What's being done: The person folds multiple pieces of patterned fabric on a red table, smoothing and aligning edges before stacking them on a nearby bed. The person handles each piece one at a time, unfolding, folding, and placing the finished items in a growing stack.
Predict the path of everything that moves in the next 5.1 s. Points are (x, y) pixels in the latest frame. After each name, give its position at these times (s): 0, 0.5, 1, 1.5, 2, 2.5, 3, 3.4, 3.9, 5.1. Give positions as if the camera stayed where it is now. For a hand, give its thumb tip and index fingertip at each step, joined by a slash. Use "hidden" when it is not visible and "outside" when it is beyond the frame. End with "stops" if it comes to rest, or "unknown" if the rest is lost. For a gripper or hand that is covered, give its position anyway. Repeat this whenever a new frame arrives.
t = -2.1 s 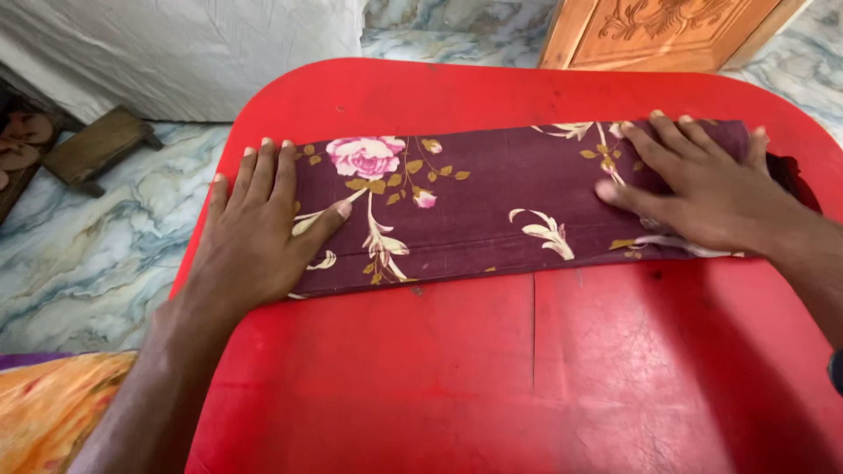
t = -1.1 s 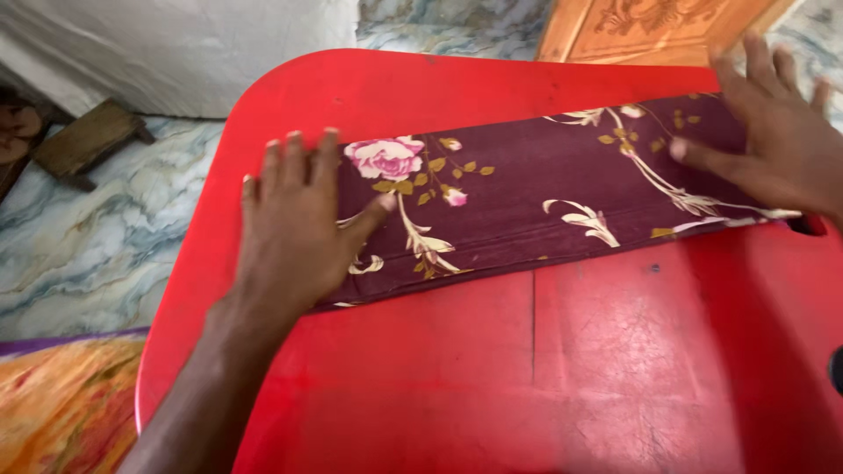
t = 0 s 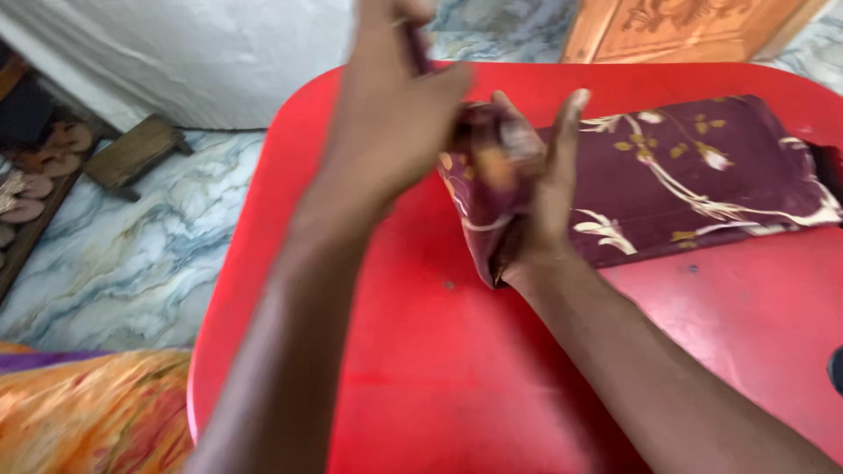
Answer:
maroon floral pillowcase: (599, 184) (610, 173) (606, 184) (655, 169) (673, 164) (713, 171) (722, 198) (712, 213) (717, 214) (279, 401)
left hand: (458, 79)/(425, 23) (545, 74)/(523, 63) (514, 109)/(478, 93) (534, 158)/(458, 89) (784, 68)/(705, 28) (686, 121)/(675, 62) (691, 143)/(643, 142) (685, 172)/(651, 119) (724, 197)/(744, 108) outside/(117, 423)
right hand: (592, 97)/(507, 103) (572, 161)/(576, 109) (580, 127)/(617, 54) (666, 81)/(598, 88) (800, 50)/(734, 73) (778, 154)/(784, 94) (818, 174)/(812, 120) (792, 213)/(816, 178) (739, 181)/(746, 127) (252, 348)/(275, 311)

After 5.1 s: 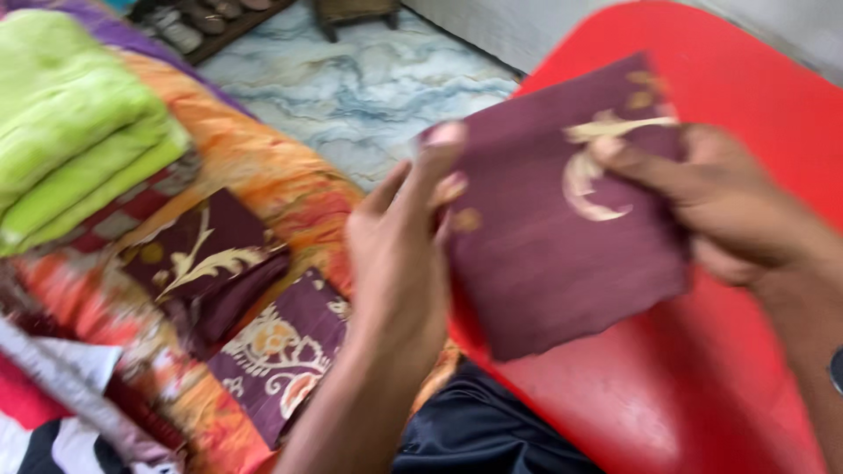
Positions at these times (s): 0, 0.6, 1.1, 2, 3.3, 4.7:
maroon floral pillowcase: (560, 204) (71, 290) (110, 296) (131, 291) hidden hidden
left hand: (447, 166)/(425, 159) outside (78, 296)/(16, 264) (99, 261)/(43, 235) outside outside
right hand: (598, 147)/(579, 145) (128, 263)/(137, 205) (105, 311)/(78, 258) (142, 294)/(95, 220) outside outside

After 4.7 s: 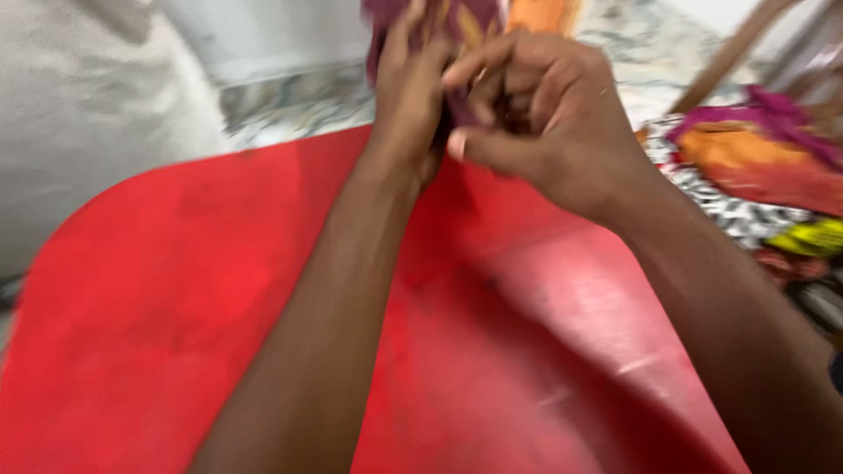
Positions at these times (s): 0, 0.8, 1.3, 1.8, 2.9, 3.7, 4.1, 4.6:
maroon floral bolster cover with gathered end: (441, 39) (276, 187) (406, 238) (401, 190) (394, 180) (378, 181) (371, 187) (390, 183)
left hand: (447, 44)/(439, 19) (200, 224)/(73, 202) (269, 265)/(240, 224) (248, 236)/(264, 226) (350, 224)/(341, 186) (339, 296)/(310, 279) (324, 301)/(299, 297) (357, 348)/(341, 294)
right hand: (474, 155)/(464, 107) (470, 188)/(452, 167) (502, 217)/(530, 192) (436, 130)/(451, 112) (503, 243)/(508, 211) (524, 235)/(522, 206) (522, 251)/(538, 235) (547, 262)/(555, 236)

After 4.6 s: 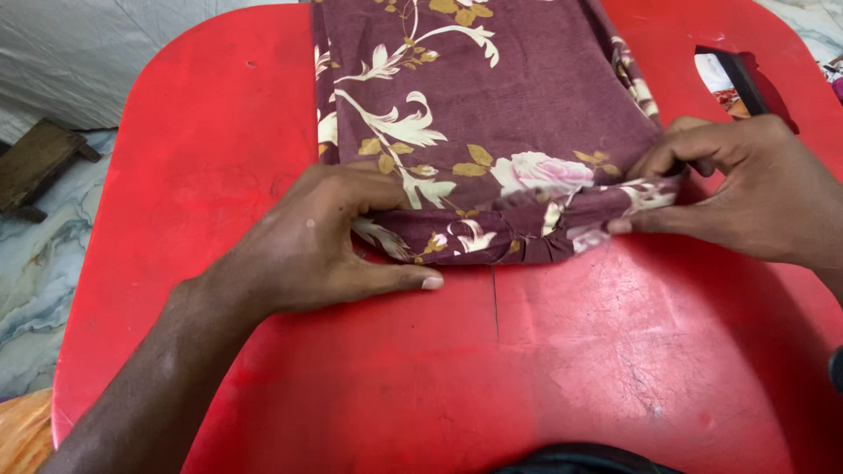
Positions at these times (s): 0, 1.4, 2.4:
maroon floral bolster cover with gathered end: (487, 112) (491, 147) (511, 222)
left hand: (439, 283)/(424, 223) (416, 226)/(384, 126) (476, 153)/(415, 74)
right hand: (630, 232)/(646, 206) (676, 118)/(668, 103) (528, 127)/(578, 52)

